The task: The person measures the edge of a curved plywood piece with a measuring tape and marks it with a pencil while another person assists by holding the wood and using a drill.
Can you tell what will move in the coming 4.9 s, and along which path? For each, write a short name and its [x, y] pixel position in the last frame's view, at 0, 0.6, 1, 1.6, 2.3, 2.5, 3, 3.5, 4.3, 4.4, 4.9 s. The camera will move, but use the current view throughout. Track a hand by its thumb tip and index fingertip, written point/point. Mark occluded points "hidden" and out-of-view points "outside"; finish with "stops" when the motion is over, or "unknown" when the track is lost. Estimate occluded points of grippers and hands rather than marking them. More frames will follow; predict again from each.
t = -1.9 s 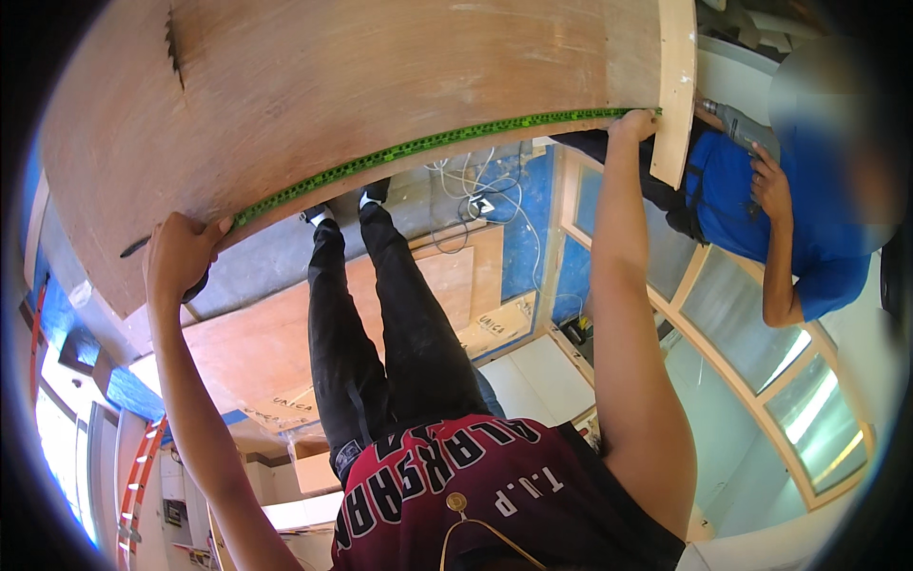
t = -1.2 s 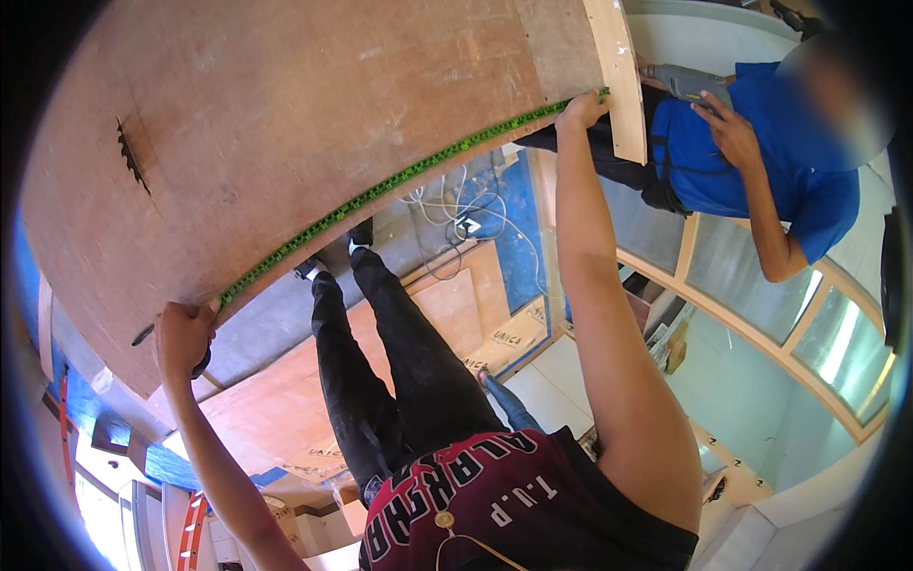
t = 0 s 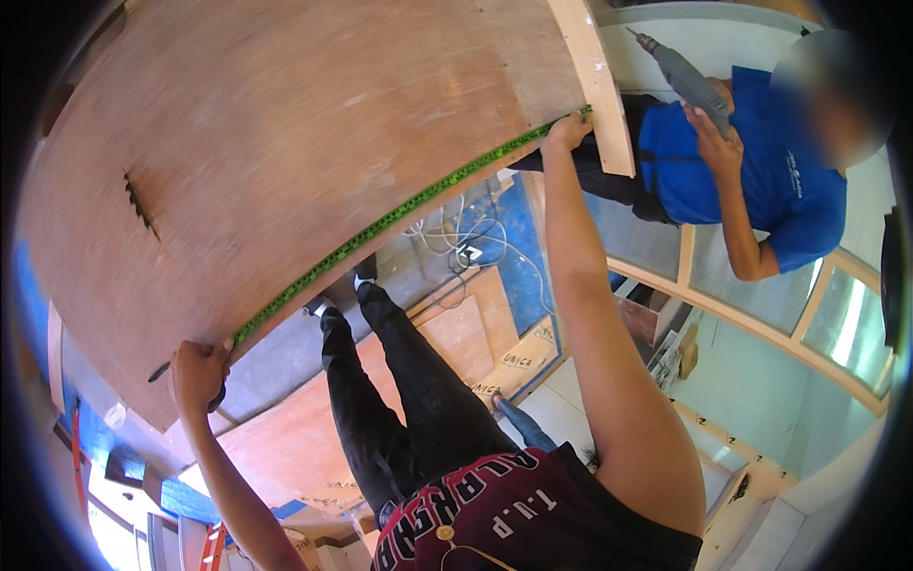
green tape measure: [392, 217] [360, 235] [362, 230] [368, 229] [393, 221] [397, 214] stops
left hand: [228, 340]/[222, 372] [226, 335]/[217, 365] [233, 334]/[213, 348] [226, 324]/[210, 352] [227, 344]/[223, 373] stops

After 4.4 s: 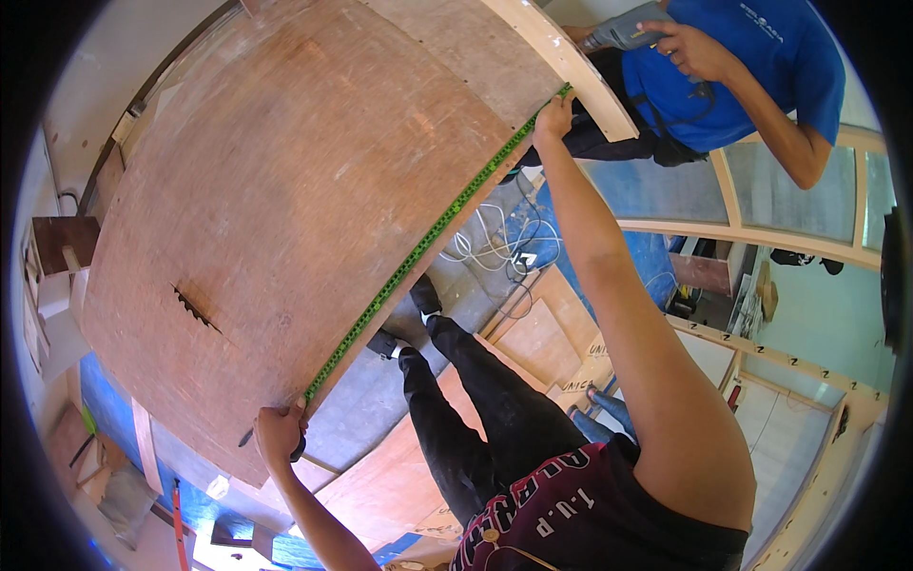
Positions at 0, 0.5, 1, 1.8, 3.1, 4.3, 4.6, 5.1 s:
left hand: [300, 400]/[302, 425] [302, 399]/[303, 425] [300, 400]/[301, 426] [301, 401]/[302, 426] [306, 381]/[292, 399] stops
right hand: [559, 97]/[571, 91] [562, 95]/[574, 88] [559, 96]/[569, 91] [552, 87]/[562, 82] [579, 72]/[579, 73] [566, 83]/[575, 83] [570, 81]/[579, 82] [570, 75]/[576, 78]

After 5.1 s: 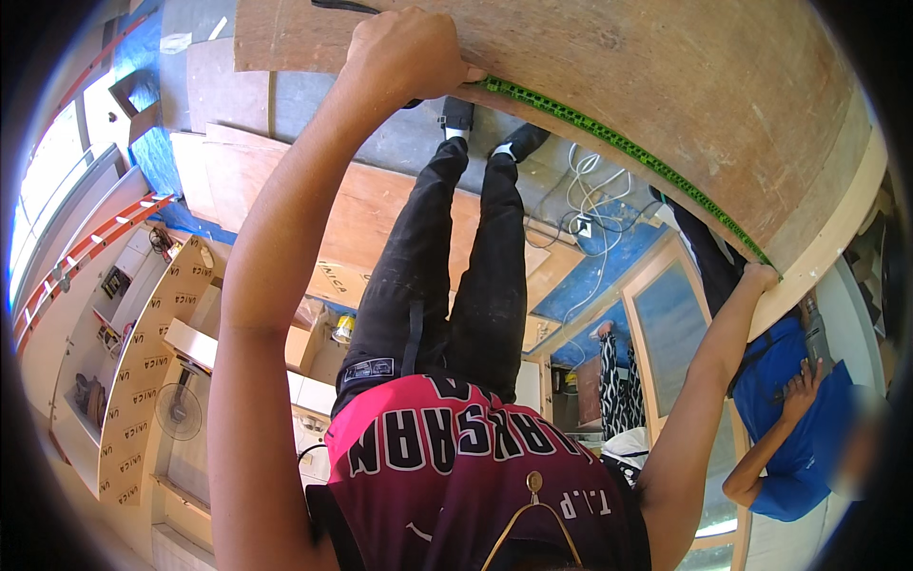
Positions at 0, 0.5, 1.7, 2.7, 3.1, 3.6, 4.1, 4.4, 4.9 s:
green tape measure: [629, 146] [636, 148] [640, 163] [692, 176] [694, 174] [691, 189] [647, 153] [617, 141] [623, 141]
left hand: [474, 72]/[424, 57] [477, 71]/[427, 56] [461, 62]/[411, 72] [430, 38]/[398, 54] [433, 38]/[401, 50] [426, 42]/[402, 57] [441, 73]/[399, 84] [446, 86]/[404, 77] [447, 82]/[404, 76]
right hand: [773, 261]/[770, 265] [776, 270]/[776, 270] [775, 259]/[777, 249] [763, 248]/[765, 258] [762, 244]/[764, 257] [761, 263]/[763, 274] [781, 243]/[776, 228] [777, 249]/[771, 237] [780, 247]/[776, 243]

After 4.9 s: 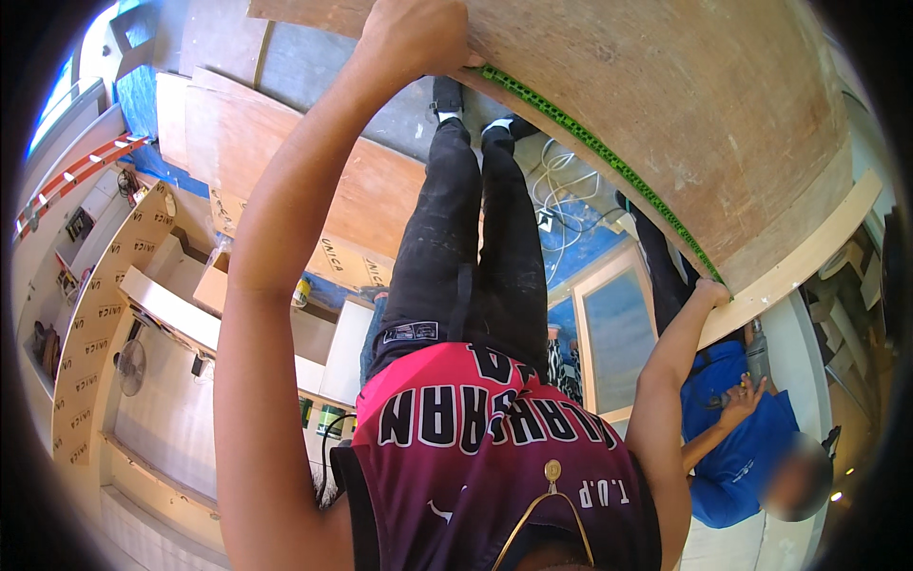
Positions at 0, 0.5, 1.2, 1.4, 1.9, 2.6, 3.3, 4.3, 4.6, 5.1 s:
green tape measure: [611, 157] [600, 158] [642, 204] [650, 210] [658, 206] [646, 204] [762, 20] [737, 4] stops
left hand: [472, 54]/[433, 36] [470, 60]/[431, 43] [443, 58]/[403, 65] [430, 51]/[389, 58] [401, 38]/[373, 46] [360, 14]/[311, 28] unknown
right hand: [729, 294]/[727, 289] [727, 293]/[724, 287] [721, 294]/[721, 298] [720, 289]/[720, 296] [720, 280]/[720, 291] [709, 266]/[707, 274] [817, 191]/[816, 195] [823, 240]/[820, 237] stops

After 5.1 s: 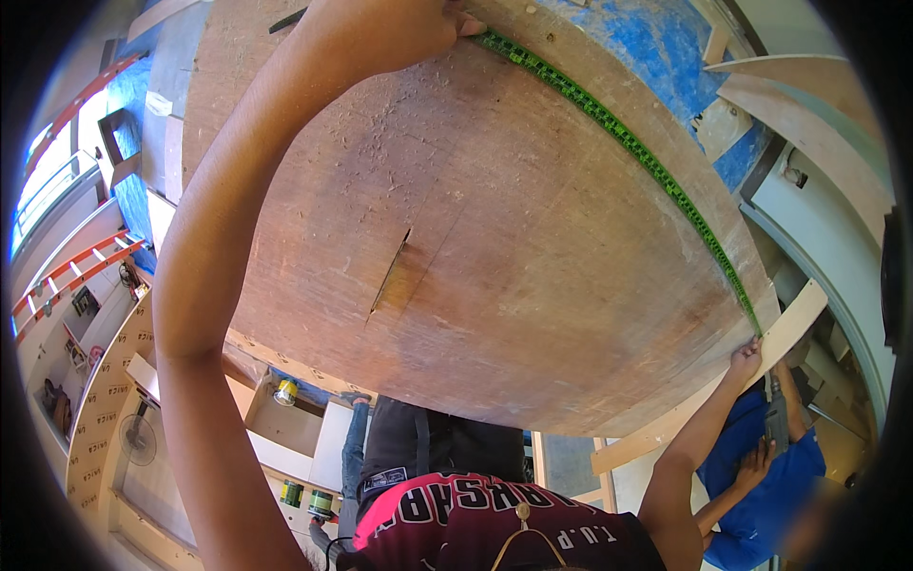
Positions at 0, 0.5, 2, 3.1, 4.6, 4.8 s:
green tape measure: [631, 141] [630, 141] [632, 145] [589, 194] [609, 136] [619, 139]
left hand: [472, 15]/[448, 10] [469, 17]/[441, 7] [466, 22]/[439, 10] [318, 52]/[298, 48] [410, 47]/[419, 39] [414, 48]/[416, 39]
right hand: [764, 339]/[758, 334] [764, 341]/[758, 335] [769, 337]/[764, 333] [775, 252]/[771, 266] [772, 315]/[769, 313] [777, 327]/[775, 325]

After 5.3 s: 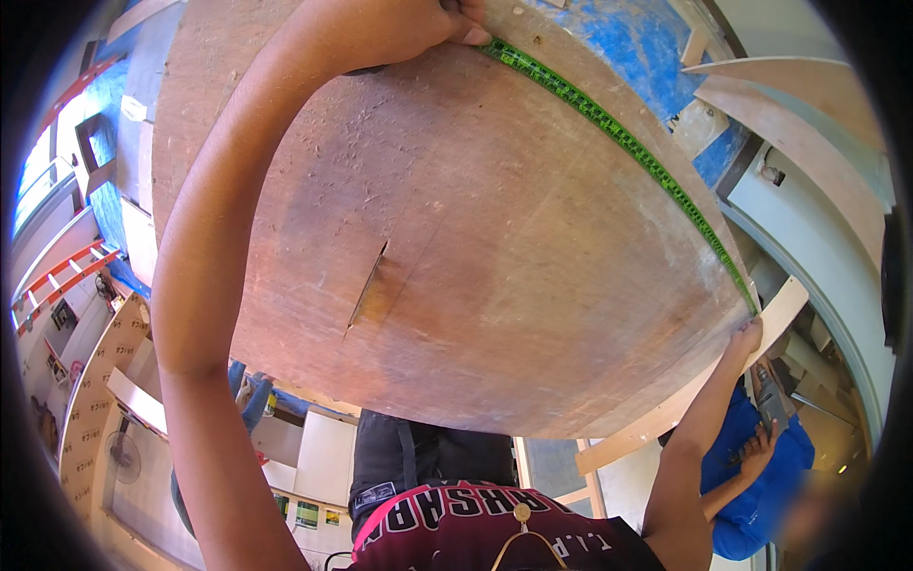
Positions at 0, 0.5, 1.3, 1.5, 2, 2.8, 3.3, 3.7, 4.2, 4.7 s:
left hand: [476, 26]/[478, 11] [478, 25]/[481, 13] [485, 18]/[494, 8] [482, 18]/[491, 11] [490, 19]/[499, 11] [482, 16]/[494, 9] [482, 20]/[491, 10] [482, 17]/[492, 7] [481, 20]/[497, 12] [495, 14]/[509, 5]
right hand: [757, 316]/[753, 317] [762, 316]/[756, 318] [751, 319]/[747, 319] [753, 323]/[746, 320] [755, 322]/[748, 324] [756, 324]/[745, 326] [750, 326]/[746, 335] [749, 329]/[758, 328] [748, 327]/[748, 334] [749, 322]/[742, 332]

